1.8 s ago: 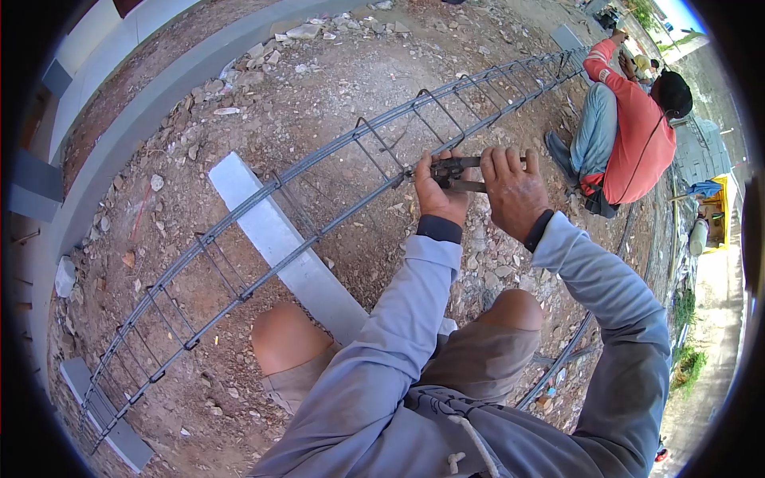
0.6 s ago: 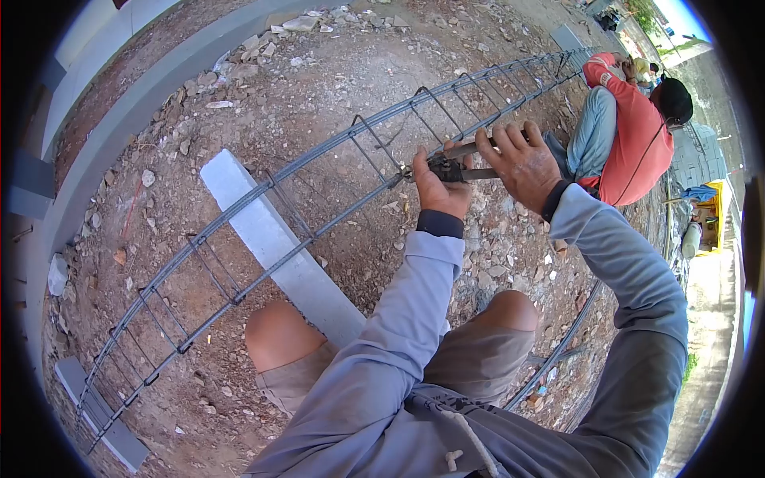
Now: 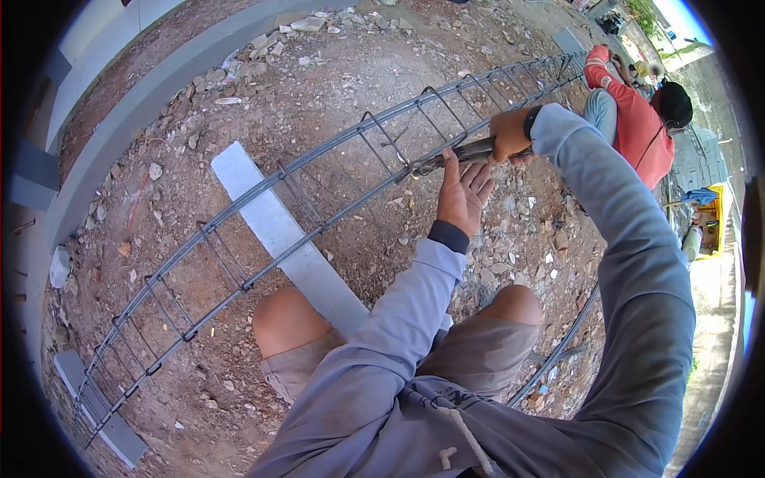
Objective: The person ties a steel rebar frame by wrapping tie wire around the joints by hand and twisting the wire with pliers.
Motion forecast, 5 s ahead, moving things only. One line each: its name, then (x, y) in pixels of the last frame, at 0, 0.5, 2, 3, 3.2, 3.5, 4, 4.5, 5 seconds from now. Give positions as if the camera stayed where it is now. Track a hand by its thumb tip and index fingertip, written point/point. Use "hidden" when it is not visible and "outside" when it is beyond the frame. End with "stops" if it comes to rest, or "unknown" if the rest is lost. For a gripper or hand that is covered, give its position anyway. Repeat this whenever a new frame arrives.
dark metal pliers: (471, 152) (470, 160) (472, 167) (420, 236) (418, 248) (359, 310) (380, 330) stops
thin tie wire: hidden hidden hidden (387, 202) (360, 192) (316, 186) (382, 198) (469, 172) (463, 155)
left hand: (444, 153)/(472, 159) (439, 141)/(453, 143) (442, 155)/(452, 160) (393, 204)/(394, 209) (368, 191)/(372, 190) (314, 183)/(324, 166) (384, 190)/(389, 180) (466, 163)/(452, 158) (467, 135)/(457, 128)
right hand: (494, 164)/(506, 160) (507, 167)/(493, 130) (505, 175)/(504, 169) (425, 263)/(426, 262) (420, 279)/(423, 275) (368, 336)/(378, 301) (406, 277)/(407, 263) (486, 189)/(476, 187) (469, 173)/(460, 173)

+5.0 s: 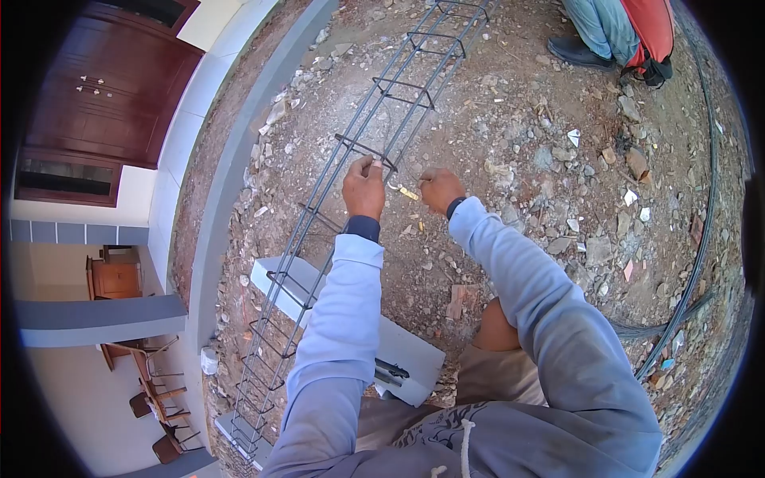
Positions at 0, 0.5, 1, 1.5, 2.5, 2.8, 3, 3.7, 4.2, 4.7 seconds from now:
thin tie wire: (398, 176) (388, 163) (381, 156) (380, 155) (384, 165) (384, 167) (380, 167) (378, 163) stops
left hand: (376, 163)/(370, 159) (379, 164)/(363, 146) (364, 144)/(366, 150) (369, 146)/(370, 152) (388, 178)/(386, 168) (388, 172)/(381, 165) (376, 165)/(380, 167) (384, 167)/(372, 166) (369, 161)/(366, 157) (370, 164)/(366, 155)
right hand: (423, 185)/(418, 189) (398, 161)/(395, 159) (395, 162)/(395, 162) (386, 163)/(394, 165) (385, 156)/(393, 162) (385, 157)/(396, 165) (389, 157)/(396, 169) (390, 164)/(396, 169) (388, 158)/(392, 173) (387, 155)/(394, 167)

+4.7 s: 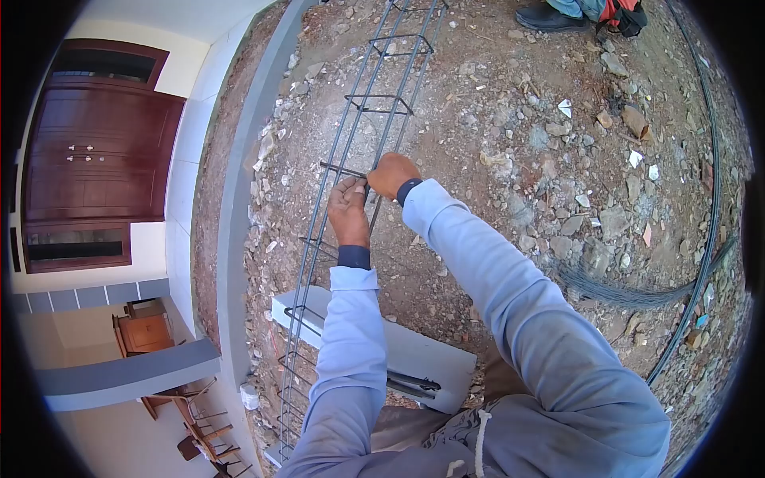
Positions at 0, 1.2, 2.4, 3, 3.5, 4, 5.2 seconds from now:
dark metal pliers: (409, 385) (409, 385) (409, 385) (409, 385) (409, 385) (394, 380) (436, 180)
thin tie wire: (366, 182) (374, 185) (373, 185) (365, 187) (368, 202) (336, 218) (371, 185)
left hand: (360, 188)/(353, 178) (367, 191)/(372, 179) (366, 172)/(367, 181) (366, 172)/(364, 180) (366, 184)/(368, 183) (332, 220)/(339, 215) (369, 191)/(362, 176)
right hand: (375, 174)/(384, 184) (381, 179)/(385, 184) (382, 187)/(379, 181) (366, 199)/(368, 182) (368, 216)/(373, 201) (404, 392)/(382, 369) (456, 200)/(429, 161)

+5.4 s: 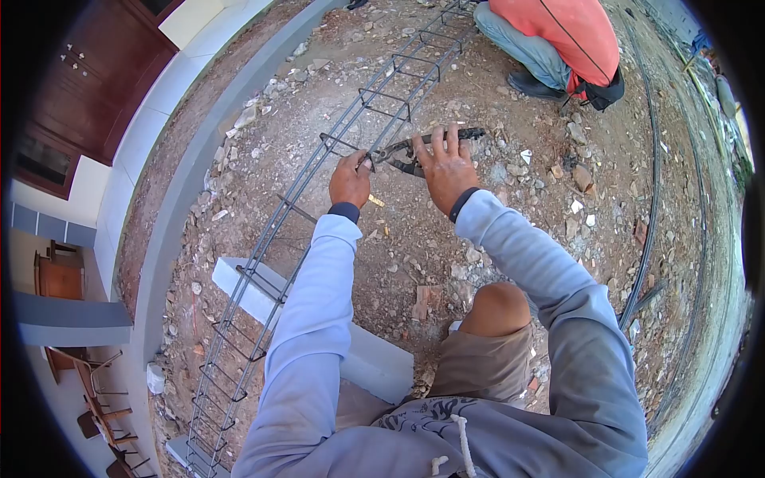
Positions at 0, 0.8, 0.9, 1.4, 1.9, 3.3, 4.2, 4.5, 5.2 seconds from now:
dark metal pliers: (421, 149) (404, 145) (405, 146) (403, 162) (408, 163) (398, 161) (418, 159) (424, 163) (425, 165)
left hand: (365, 163)/(363, 152) (361, 166)/(360, 154) (362, 166)/(361, 153) (364, 168)/(362, 154) (367, 172)/(364, 154) (380, 178)/(365, 147) (414, 166)/(417, 145) (425, 174)/(417, 139) (420, 167)/(426, 146)
right hand: (433, 166)/(422, 134) (420, 162)/(405, 131) (419, 160)/(408, 130) (416, 178)/(423, 163) (419, 174)/(410, 148) (420, 174)/(419, 165) (443, 166)/(438, 142) (434, 176)/(444, 183) (442, 171)/(440, 149)

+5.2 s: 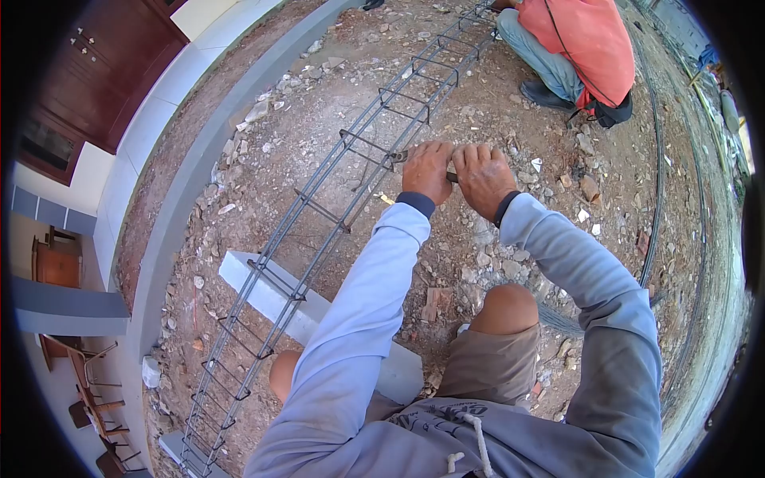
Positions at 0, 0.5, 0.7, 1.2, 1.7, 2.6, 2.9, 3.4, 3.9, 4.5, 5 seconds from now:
left hand: (443, 169)/(451, 149) (447, 184)/(445, 146) (450, 175)/(446, 146) (447, 169)/(446, 146) (438, 189)/(430, 153) (446, 185)/(451, 146) (450, 188)/(449, 167) (456, 176)/(454, 166) (456, 179)/(458, 155) (438, 176)/(451, 163) (439, 181)/(456, 162)
right hand: (466, 174)/(465, 153) (458, 187)/(469, 194) (451, 185)/(464, 193) (466, 171)/(462, 145) (467, 184)/(474, 186) (469, 189)/(474, 156) (459, 195)/(471, 169) (462, 180)/(464, 175) (460, 183)/(462, 184) (470, 180)/(475, 172) (454, 196)/(452, 196)

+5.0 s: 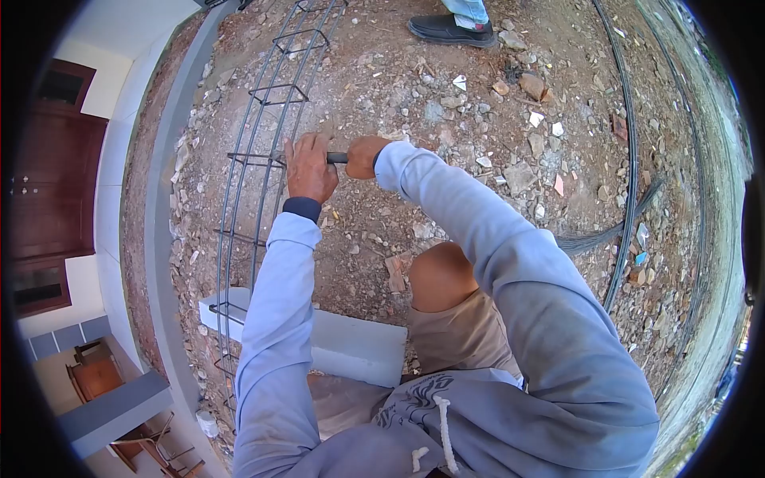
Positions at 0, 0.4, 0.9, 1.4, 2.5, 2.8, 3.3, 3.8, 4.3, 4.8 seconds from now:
dark metal pliers: (335, 158) (329, 164) (321, 176) (382, 184) hidden hidden hidden (112, 468) hidden (113, 461)
thin tie wire: hidden (313, 248) (328, 257) (358, 274) hidden hidden hidden outside (100, 452) (115, 465)
left hand: (324, 163)/(331, 135) (357, 232)/(347, 215) (362, 258)/(359, 247) (380, 276)/(381, 270) unknown
right hand: (354, 167)/(357, 165) (349, 177)/(361, 178) (331, 191)/(345, 206) (383, 200)/(394, 205) unknown

